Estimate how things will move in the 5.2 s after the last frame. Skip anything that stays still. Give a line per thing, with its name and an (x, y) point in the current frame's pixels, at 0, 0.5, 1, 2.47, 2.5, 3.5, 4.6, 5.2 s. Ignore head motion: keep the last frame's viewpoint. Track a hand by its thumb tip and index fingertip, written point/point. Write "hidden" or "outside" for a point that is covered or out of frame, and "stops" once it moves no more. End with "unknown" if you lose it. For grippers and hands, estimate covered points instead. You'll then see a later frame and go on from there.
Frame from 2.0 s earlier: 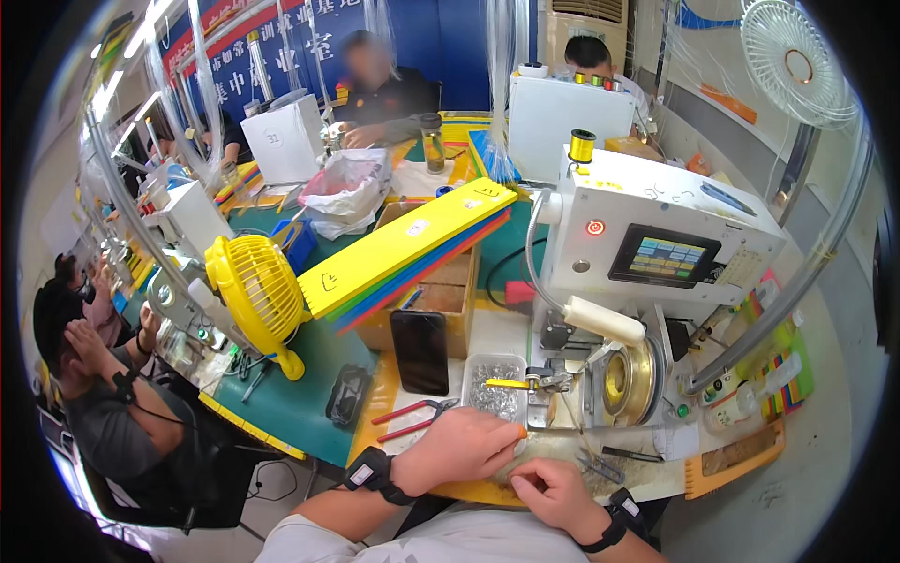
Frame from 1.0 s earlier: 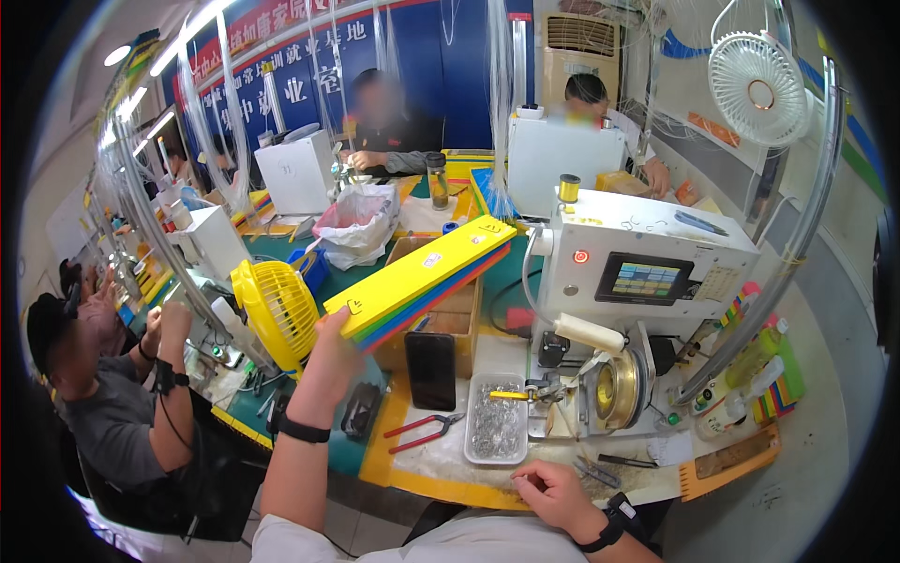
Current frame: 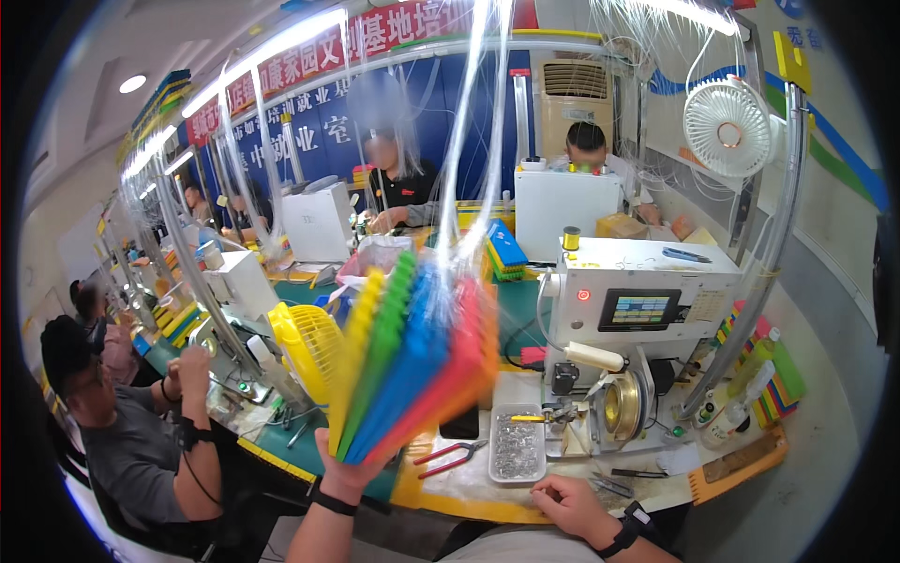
stack of colored notched boards: (411, 359) (466, 513) (545, 502) (583, 463) (581, 461) (567, 458) (580, 550) (579, 552)
left hand: (322, 421)/(368, 403) (344, 460)/(369, 413) (395, 464)/(414, 404) (590, 557)/(617, 508) (593, 556)/(619, 508) outside/(634, 531) (490, 525)/(504, 517) (493, 535)/(507, 520)
right hand: (537, 497)/(536, 494) (596, 493)/(552, 489) (617, 554)/(630, 508) (656, 533)/(626, 526) (656, 533)/(625, 526) (647, 525)/(611, 517) (672, 554)/(677, 516) (685, 546)/(686, 503)

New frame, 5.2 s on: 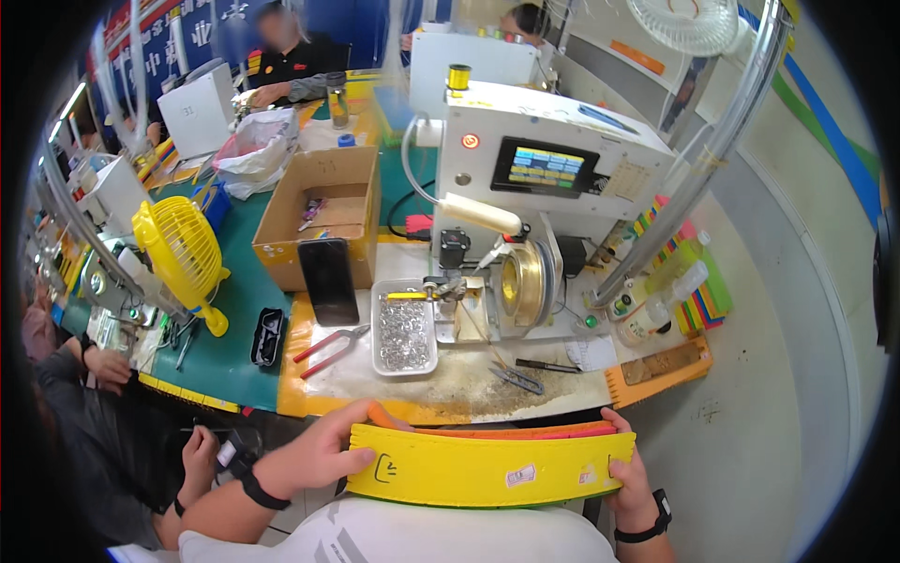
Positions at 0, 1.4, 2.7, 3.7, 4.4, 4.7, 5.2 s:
stack of colored notched boards: (489, 464) (200, 200) (428, 187) (415, 204) (420, 190) stops
left hand: (380, 455)/(396, 431) (173, 243)/(183, 222) (464, 151)/(458, 140) (464, 177)/(459, 163) (472, 164)/(469, 150) (411, 155)/(412, 148) (364, 324)/(376, 314)
right hand: (611, 463)/(606, 408) (519, 457)/(513, 433) (515, 429)/(511, 428) (515, 434)/(508, 433) (512, 434)/(506, 431) (507, 434)/(501, 428) (572, 384)/(570, 379)

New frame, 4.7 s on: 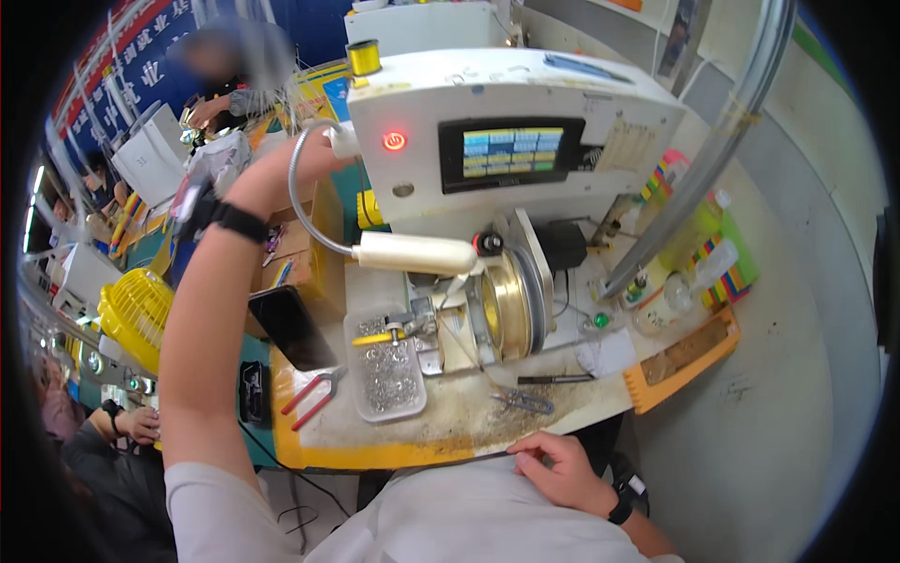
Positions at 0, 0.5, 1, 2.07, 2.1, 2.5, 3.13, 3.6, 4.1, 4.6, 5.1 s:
small metal fish hook: hidden hidden hidden (414, 383) (414, 384) (418, 383) (414, 389) (423, 390) (447, 374) (448, 310) hidden
left hand: (361, 159)/(364, 148) (340, 372)/(350, 360) (410, 385)/(409, 371) (399, 392)/(400, 384) (400, 392)/(400, 384) (402, 389)/(402, 380) (408, 393)/(402, 384) (413, 396)/(411, 390) (433, 380)/(429, 370) (440, 320)/(428, 314) (414, 342)/(412, 301)
right hand: (521, 457)/(514, 450) (588, 404)/(584, 402) (424, 456)/(414, 451) (419, 396)/(421, 381) (418, 397)/(421, 382) (415, 396)/(422, 385) (415, 400)/(418, 388) (431, 394)/(433, 397) (447, 380)/(451, 373) (435, 398)/(445, 388) (447, 319)/(446, 323)

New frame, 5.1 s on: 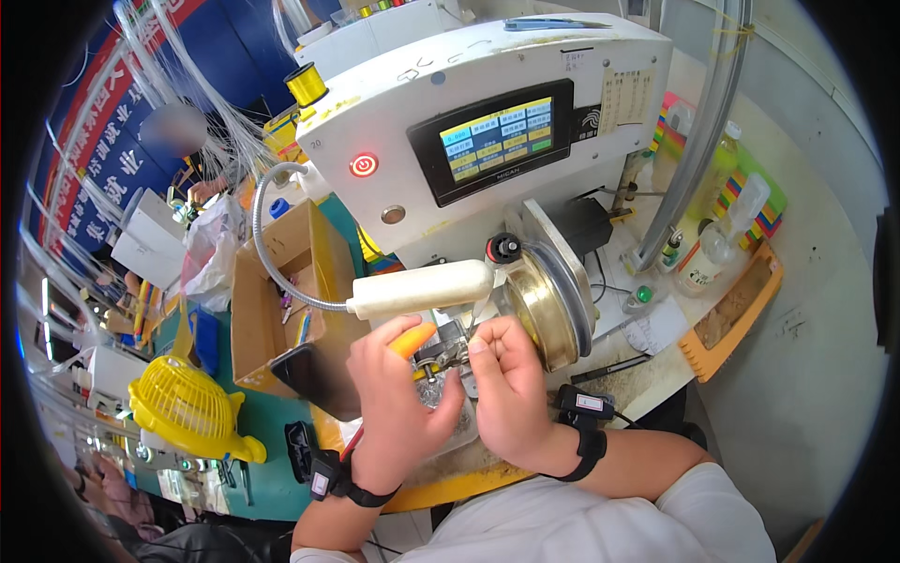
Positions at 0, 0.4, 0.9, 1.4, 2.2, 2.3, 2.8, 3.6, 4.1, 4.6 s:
metal clamp with yellow lever: (426, 370) (431, 367) (438, 363) (444, 359) hidden hidden hidden (419, 370) (444, 374) (447, 367)
left hand: (446, 371)/(431, 332) (457, 378)/(457, 345) (454, 384)/(445, 364) (462, 372)/(438, 335) (449, 380)/(452, 352) (445, 382)/(450, 351) (442, 377)/(448, 338) (435, 385)/(405, 350) (532, 411)/(498, 350) (434, 385)/(435, 374)
right hand: (474, 341)/(474, 345) (472, 342)/(472, 346) (468, 373)/(470, 371) (476, 340)/(475, 343) (472, 340)/(470, 349) (471, 338)/(469, 347) (469, 339)/(468, 347) (535, 438)/(543, 424) (621, 335)/(624, 311) (612, 300)/(613, 280)

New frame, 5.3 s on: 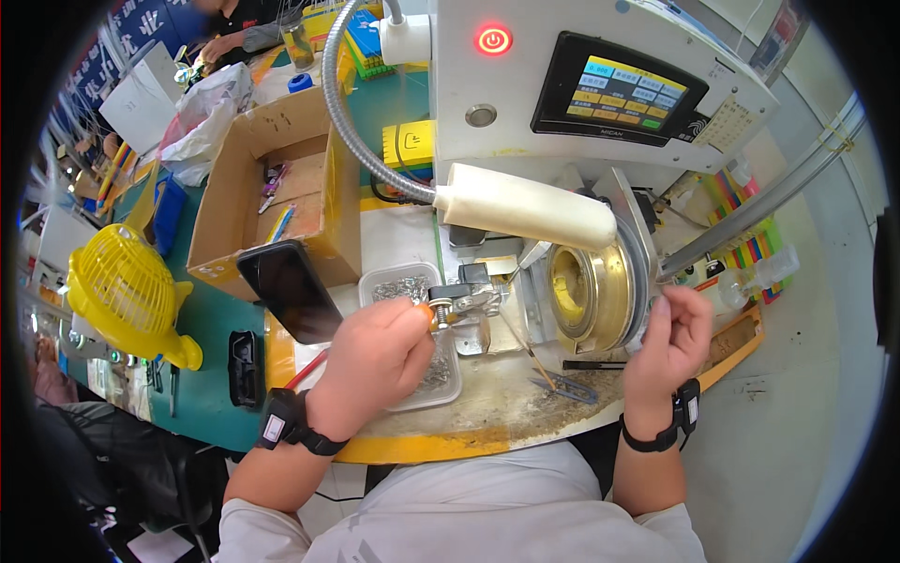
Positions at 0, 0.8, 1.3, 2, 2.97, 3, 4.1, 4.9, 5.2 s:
thin wooden stick: (526, 348) (526, 348) (526, 348) (526, 348) (526, 348) (526, 348) (552, 342) (545, 343) (545, 351)
left hand: (418, 333)/(415, 333) (460, 295)/(472, 277) (468, 340)/(480, 328) (466, 276)/(482, 244) (480, 339)/(493, 347) (479, 345)/(493, 355) (464, 372)/(475, 367) stops
right hand: (651, 305)/(660, 293) (492, 438)/(495, 435) (482, 382)/(472, 371) (491, 300)/(491, 299) (509, 392)/(508, 406) (511, 409)/(512, 420) (593, 415)/(602, 403) (585, 421)/(589, 412) (582, 423)/(588, 415)

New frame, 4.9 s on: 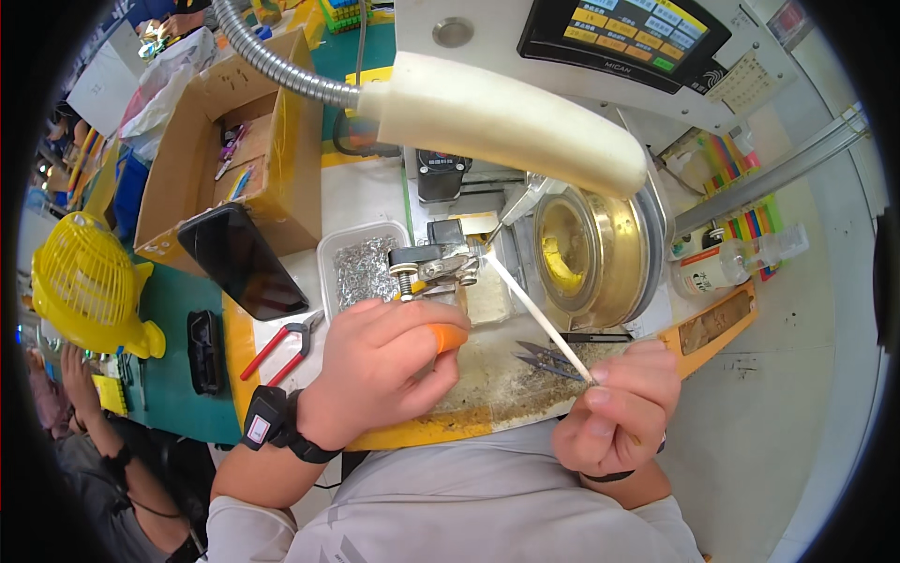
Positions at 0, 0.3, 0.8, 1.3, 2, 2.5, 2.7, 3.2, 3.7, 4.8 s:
thin wooden stick: (539, 318) (538, 328) (480, 325) stops
blue-gray thread snips: (551, 362) (551, 362) (551, 362) (551, 362) (551, 362) (551, 362) (551, 362) (551, 362) (551, 362) (552, 381)
left hand: (440, 349)/(451, 344) (444, 350)/(452, 346) (439, 350)/(448, 347) (443, 347)/(448, 345) (433, 371)/(431, 365) (359, 262)/(363, 267) (364, 276)/(358, 251) (390, 346)/(393, 323) (418, 365)/(425, 361) (435, 360)/(444, 361)
right hand: (585, 410)/(591, 402) (581, 412)/(588, 405) (621, 342)/(640, 305) (621, 324)/(646, 283) (614, 329)/(626, 301) (615, 329)/(624, 306) (657, 349)/(667, 323) (752, 529)/(755, 485) (556, 407)/(564, 389) (528, 383)/(536, 372)

